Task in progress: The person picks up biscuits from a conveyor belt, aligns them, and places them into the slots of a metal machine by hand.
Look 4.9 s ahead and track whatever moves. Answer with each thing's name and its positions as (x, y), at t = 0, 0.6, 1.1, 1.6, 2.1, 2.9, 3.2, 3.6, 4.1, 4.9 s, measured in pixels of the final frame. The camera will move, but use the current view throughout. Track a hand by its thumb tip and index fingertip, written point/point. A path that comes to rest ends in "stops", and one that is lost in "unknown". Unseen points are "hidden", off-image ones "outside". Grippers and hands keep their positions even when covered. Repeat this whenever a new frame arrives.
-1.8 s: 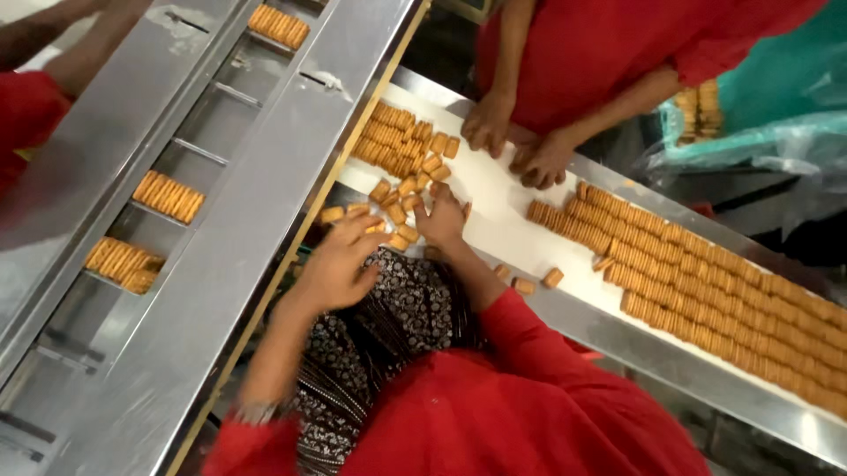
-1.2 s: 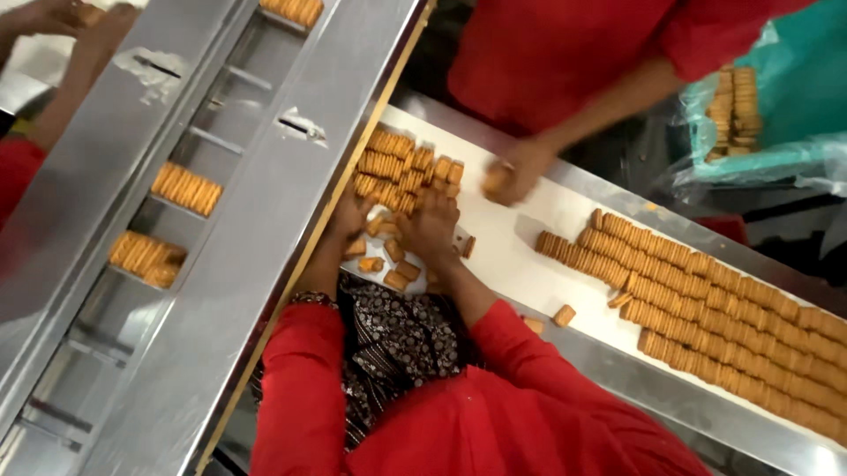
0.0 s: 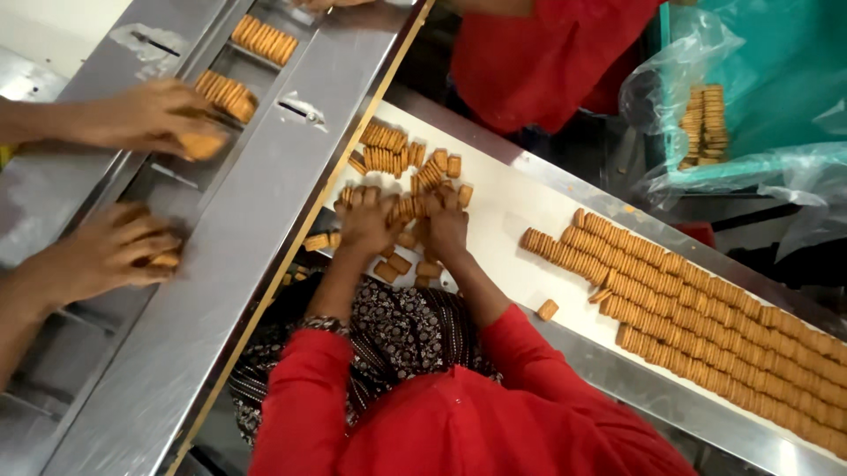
stack of biscuits: (363, 198) (354, 227) (113, 458) (56, 324) (168, 149) (168, 149) (168, 149) (168, 149) (168, 149) hidden
stack of biscuits: (416, 206) (406, 220) (360, 200) (40, 299) (210, 96) (210, 96) (210, 96) (210, 96) hidden hidden
stack of biscuits: hidden hidden hidden hidden hidden (414, 215) (402, 223) (406, 218) (391, 195) (420, 215)
left hand: (407, 223)/(396, 201) (381, 236)/(370, 206) (278, 354)/(297, 320) (181, 278)/(175, 256) (325, 354)/(331, 313) (402, 229)/(392, 192) (379, 221)/(380, 199) (409, 221)/(393, 199) (395, 202)/(386, 179) (415, 227)/(412, 194)
right hand: (425, 221)/(422, 198) (405, 243)/(398, 217) (402, 188)/(398, 163) (203, 239)/(130, 222) (466, 258)/(479, 216) (426, 231)/(438, 200) (444, 226)/(444, 206) (421, 218)/(435, 197) (481, 190)/(478, 183) (425, 215)/(431, 204)

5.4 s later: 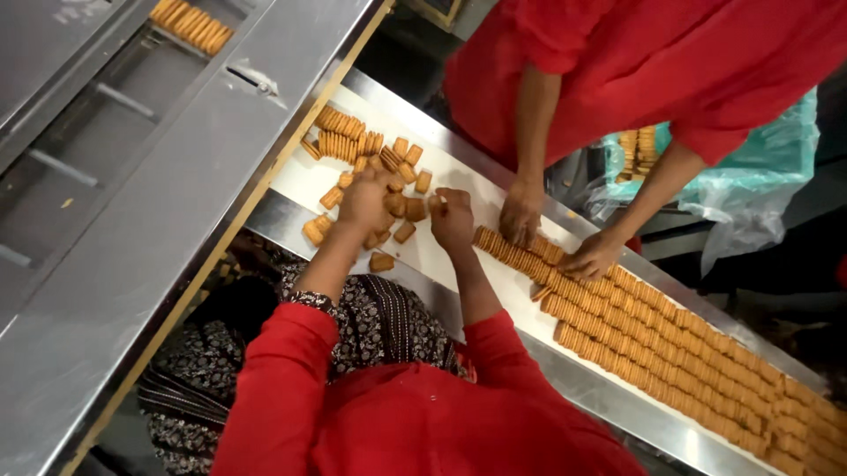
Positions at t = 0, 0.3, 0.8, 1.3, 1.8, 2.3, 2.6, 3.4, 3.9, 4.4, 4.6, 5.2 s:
stack of biscuits: (400, 205) (400, 207) (411, 203) (407, 202) (407, 210) (392, 205) (355, 216) (364, 238) (365, 249) (322, 298) (314, 321) (42, 386)
left hand: (382, 208)/(389, 178) (386, 202)/(395, 188) (398, 196)/(406, 174) (393, 207)/(400, 183) (391, 210)/(403, 178) (385, 200)/(377, 180) (347, 203)/(358, 194) (351, 215)/(353, 205) (343, 221)/(342, 201) (326, 233)/(334, 210) (325, 244)/(320, 209) (476, 354)/(520, 303)
right hand: (432, 204)/(435, 194) (411, 209)/(412, 200) (421, 206)/(419, 195) (427, 199)/(430, 189) (411, 210)/(413, 196) (399, 204)/(405, 190) (409, 202)/(415, 191) (378, 209)/(370, 204) (371, 234)/(359, 199) (341, 277)/(339, 213) (341, 290)/(331, 219) (220, 250)/(165, 200)

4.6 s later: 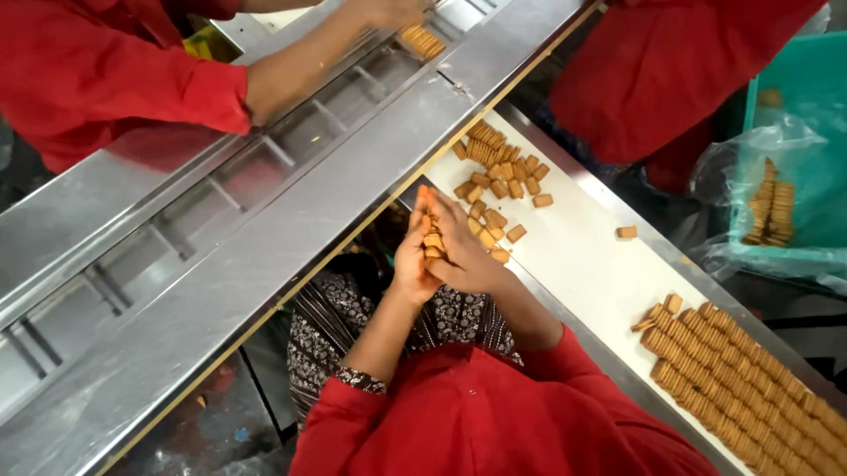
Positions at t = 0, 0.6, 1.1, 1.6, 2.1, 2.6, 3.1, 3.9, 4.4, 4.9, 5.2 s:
stack of biscuits: (433, 241) (302, 194) (308, 153) (329, 89) stops
stack of biscuits: hidden hidden hidden hidden (482, 173) (490, 188) (467, 198) (461, 212) (449, 234) (435, 245) (361, 243)
left hand: (422, 219)/(424, 189) (565, 305)/(623, 254) (536, 358)/(545, 342) (436, 260)/(445, 244) (444, 201)/(441, 180) (469, 217)/(472, 198) (461, 213)/(463, 201) (450, 216)/(454, 201) (421, 232)/(432, 224) (418, 226)/(423, 194) (354, 228)/(356, 185)
right hand: (429, 259)/(436, 193) (342, 199)/(316, 148) (337, 160)/(283, 120) (512, 192)/(518, 172) (484, 188)/(507, 156) (499, 182)/(499, 165) (535, 174)/(536, 166) (512, 179)/(513, 167) (438, 236)/(439, 218) (425, 275)/(448, 203) (390, 273)/(381, 188)

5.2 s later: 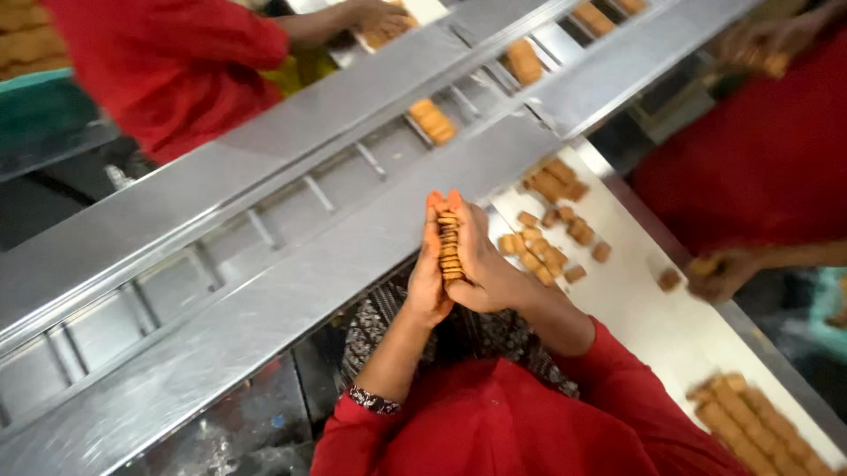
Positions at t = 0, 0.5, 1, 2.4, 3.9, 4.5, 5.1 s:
stack of biscuits: (450, 246) (344, 170) stops
stack of biscuits: hidden hidden hidden (494, 204) (478, 238) (402, 246) (335, 172)
left hand: (430, 235)/(433, 197) (339, 240)/(322, 219) (408, 253)/(405, 242) (479, 206)/(482, 191) (478, 250)/(485, 218) (400, 237)/(398, 199) (350, 269)/(325, 250)
right hand: (455, 282)/(460, 201) (380, 198)/(331, 155) (525, 196)/(530, 178) (554, 216)/(560, 208) (478, 246)/(474, 225) (421, 269)/(411, 201) (353, 196)/(325, 129)

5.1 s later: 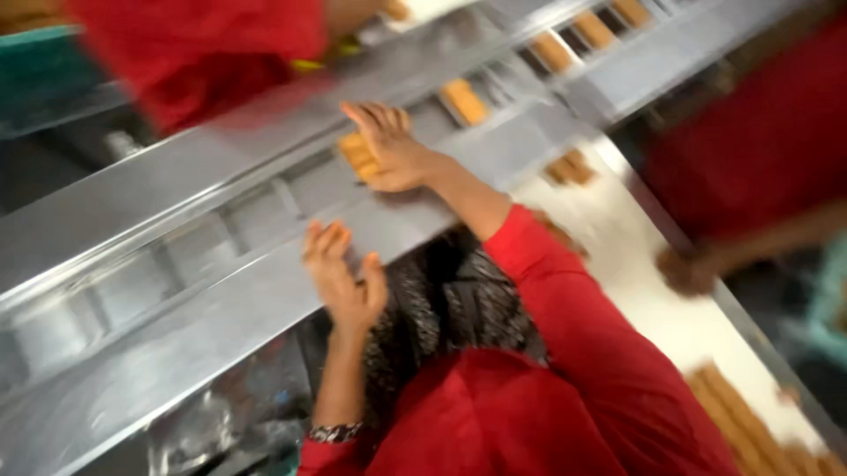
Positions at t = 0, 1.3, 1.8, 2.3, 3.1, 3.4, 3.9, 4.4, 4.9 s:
stack of biscuits: (360, 156) (535, 63) (535, 63) (535, 63) (535, 63) (535, 63) hidden hidden hidden
stack of biscuits: hidden (526, 234) (535, 260) (532, 247) (515, 255) (513, 251) (520, 244) (546, 251) (523, 243)
left hand: (367, 255)/(345, 235) (501, 227)/(508, 223) (508, 244)/(519, 239) (517, 244)/(518, 235) (480, 250)/(490, 240) (490, 243)/(484, 236) (490, 230)/(478, 211) (509, 241)/(510, 224) (505, 232)/(511, 226)
right hand: (369, 180)/(344, 109) (522, 244)/(526, 219) (533, 272)/(539, 243) (543, 238)/(547, 229) (550, 245)/(563, 230) (542, 261)/(551, 242) (534, 233)/(526, 230) (566, 247)/(559, 235) (530, 244)/(526, 223)

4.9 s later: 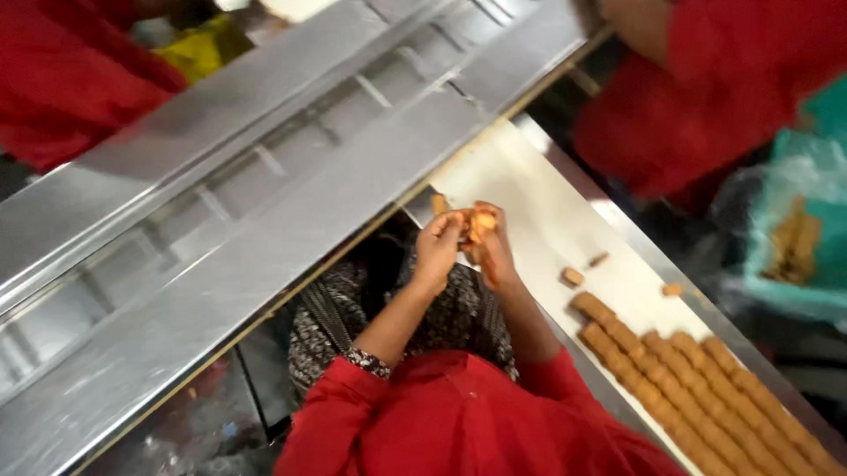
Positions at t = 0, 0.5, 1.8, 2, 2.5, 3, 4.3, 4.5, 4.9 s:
stack of biscuits: (478, 227) (336, 194) hidden hidden hidden hidden hidden hidden hidden
stack of biscuits: hidden hidden (579, 274) (559, 278) (543, 282) (517, 265) (284, 151) stops
stack of biscuits: hidden hidden (617, 307) (602, 305) (575, 299) (580, 309) (356, 104) stops
stack of biscuits: hidden hidden (574, 249) (574, 249) (574, 249) (574, 249) (574, 249) (574, 249) (549, 255)
left hand: (459, 219)/(465, 212) (335, 220)/(297, 179) (554, 292)/(568, 270) (551, 303)/(568, 271) (544, 303)/(558, 275) (521, 262)/(536, 252) (366, 235)/(360, 197) (497, 252)/(515, 219) (534, 260)/(541, 232)
right hand: (483, 228)/(478, 207) (340, 223)/(339, 151) (615, 330)/(623, 319) (596, 323)/(605, 305) (563, 305)/(578, 288) (550, 302)/(562, 296) (478, 269)/(467, 249) (556, 285)/(568, 265) (563, 279)/(562, 253)

